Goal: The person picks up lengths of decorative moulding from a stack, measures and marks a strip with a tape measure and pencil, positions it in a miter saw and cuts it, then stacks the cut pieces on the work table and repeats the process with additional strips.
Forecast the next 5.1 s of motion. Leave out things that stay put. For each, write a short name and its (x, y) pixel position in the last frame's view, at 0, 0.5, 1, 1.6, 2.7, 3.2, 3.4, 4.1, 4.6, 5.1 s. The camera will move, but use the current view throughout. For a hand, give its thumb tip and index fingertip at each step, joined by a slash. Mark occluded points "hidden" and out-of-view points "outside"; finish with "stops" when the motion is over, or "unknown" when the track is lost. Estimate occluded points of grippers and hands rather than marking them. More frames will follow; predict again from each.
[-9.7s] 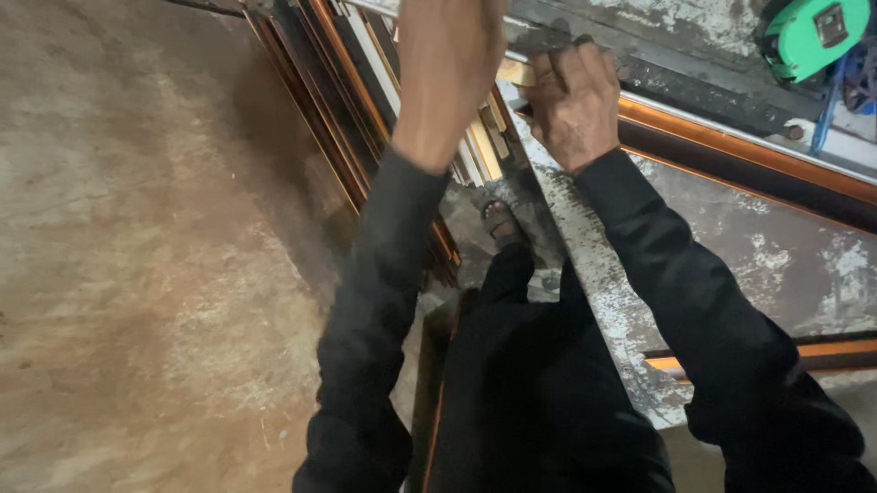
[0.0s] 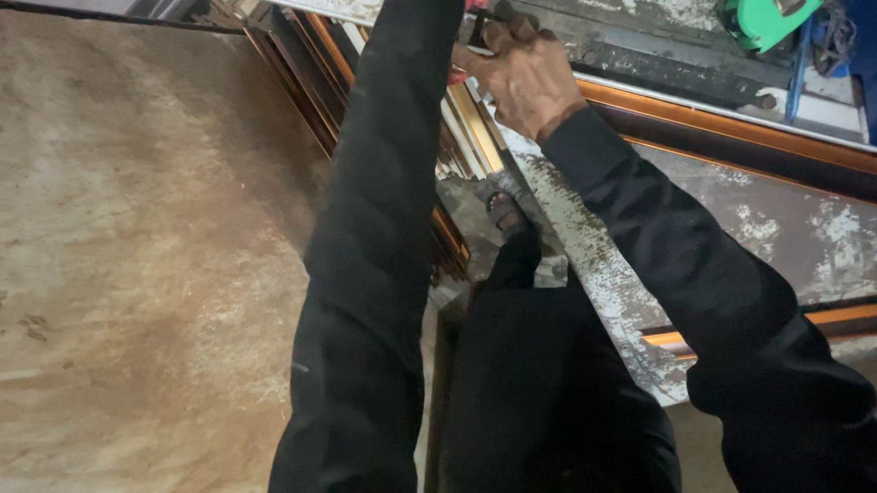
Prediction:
red C-clamp: (458, 41) (452, 33) (427, 40) stops
pale wooden stop block: hidden (423, 52) (443, 54) stops
orange and brown moulding strip: (706, 141) (706, 141) (706, 141) (702, 125) (696, 126) (711, 130) (716, 127) (723, 119) (731, 127) (720, 128)
right hand: (505, 83)/(453, 43) (499, 76)/(439, 38) (545, 118)/(547, 67) (753, 165)/(768, 136) (730, 162)/(754, 123) (737, 151)/(751, 116) (746, 148)/(761, 114) (765, 147)/(783, 103) (774, 148)/(791, 107) (771, 156)/(787, 111)

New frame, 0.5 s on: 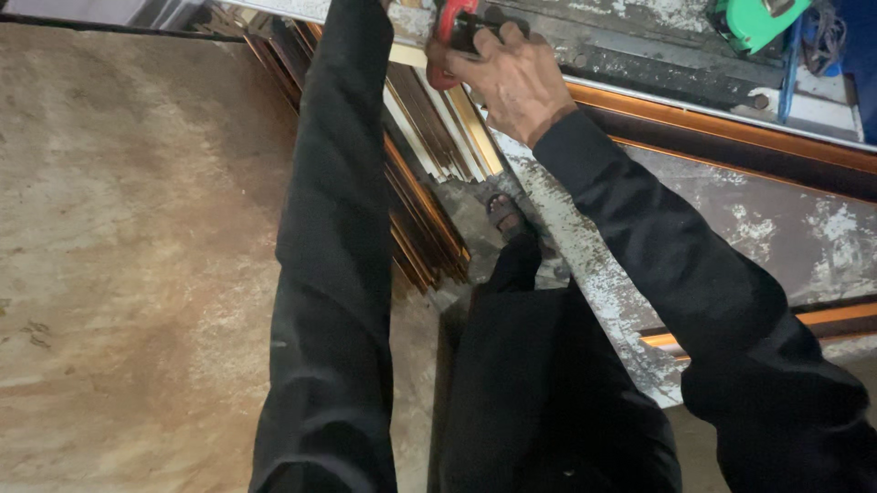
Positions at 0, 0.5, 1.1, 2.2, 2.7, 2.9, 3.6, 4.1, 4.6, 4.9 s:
red C-clamp: (445, 38) (421, 45) stops
pale wooden stop block: (417, 58) (437, 59) stops
orange and brown moulding strip: (699, 140) (699, 140) (696, 126) (691, 127) (709, 132) (714, 128) (723, 121) (733, 129) (723, 131) (725, 132)
right hand: (492, 80)/(431, 43) (538, 121)/(539, 71) (749, 165)/(763, 135) (726, 162)/(748, 123) (732, 151)/(745, 116) (740, 148)/(754, 114) (759, 147)/(777, 102) (768, 147)/(785, 107) (765, 155)/(781, 111) (768, 159)/(780, 111)

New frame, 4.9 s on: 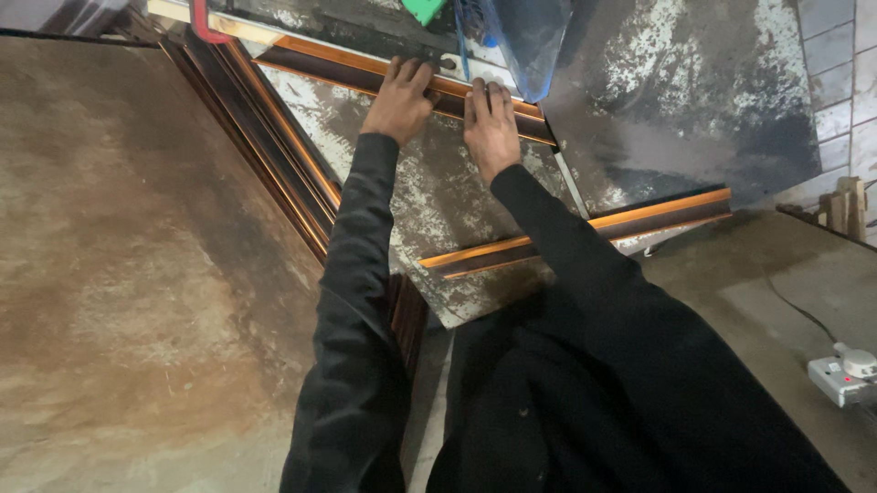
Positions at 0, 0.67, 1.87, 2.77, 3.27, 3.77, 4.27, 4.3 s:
orange and brown moulding strip: (414, 88) (414, 90) (485, 241) (568, 280) (573, 296) stops
orange and brown moulding strip: (584, 233) (584, 233) (604, 272) (773, 163) (682, 129) (620, 62) (608, 79) (609, 80)
left hand: (446, 89)/(440, 83) (447, 89)/(443, 85) (501, 254)/(500, 215) (545, 271)/(538, 248) (579, 280)/(565, 265) (556, 203)/(540, 191) stops
right hand: (473, 115)/(470, 78) (469, 110)/(469, 76) (569, 305)/(561, 268) (751, 198)/(733, 169) (676, 154)/(648, 138) (594, 125)/(607, 45) (593, 143)/(604, 50) (591, 143)/(603, 50)

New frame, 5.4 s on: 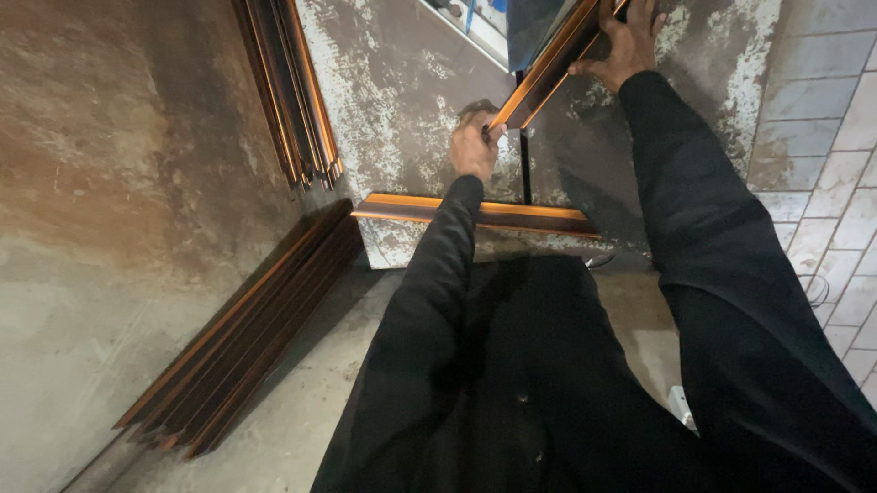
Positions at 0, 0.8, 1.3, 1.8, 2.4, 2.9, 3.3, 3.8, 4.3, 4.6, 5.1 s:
orange and brown moulding strip: (578, 34) (583, 0) outside outside (614, 141) (608, 166) (608, 204) (625, 215) (636, 209) (596, 216) (533, 220)
small moulding offcut: hidden hidden (503, 20) (441, 157) hidden hidden hidden hidden hidden hidden hidden
left hand: (508, 116)/(500, 109) (485, 103)/(485, 96) (481, 38)/(484, 29) (423, 113)/(420, 118) (512, 219)/(499, 178) (442, 259)/(425, 252) (458, 286)/(460, 265) (422, 276)/(421, 246) (433, 258)/(439, 275) (425, 269)/(426, 285) (461, 207)/(444, 190)
right hand: (554, 64)/outside (558, 40)/outside outside (586, 40)/outside (585, 162)/(580, 124) (575, 180)/(573, 147) (587, 192)/(586, 171) (601, 197)/(595, 180) (593, 196)/(588, 188) (571, 210)/(559, 191) (498, 232)/(483, 188)

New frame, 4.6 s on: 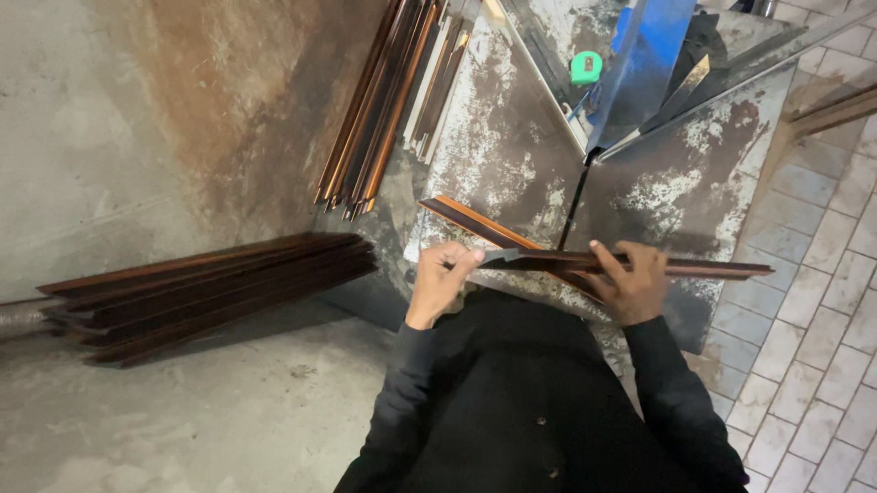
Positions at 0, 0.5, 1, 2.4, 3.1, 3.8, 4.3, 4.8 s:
orange and brown moulding strip: (625, 264) (564, 266) (541, 160) (536, 111) (526, 122) (526, 119) (519, 135) (469, 280)
small triangular moulding offcut: hidden hidden hidden hidden hidden (577, 214) (614, 237) (595, 394)
left hand: (478, 254)/(468, 272) (513, 233)/(501, 219) (506, 107)/(481, 87) (563, 133)/(538, 78) (551, 162)/(532, 105) (560, 156)/(538, 95) (548, 175)/(524, 122) (490, 312)/(469, 273)
right hand: (592, 274)/(596, 246) (528, 271)/(539, 223) (596, 215)/(608, 207) (589, 188)/(592, 186) (583, 204)/(584, 202) (585, 211)/(586, 208) (621, 237)/(622, 233) (604, 400)/(605, 396)

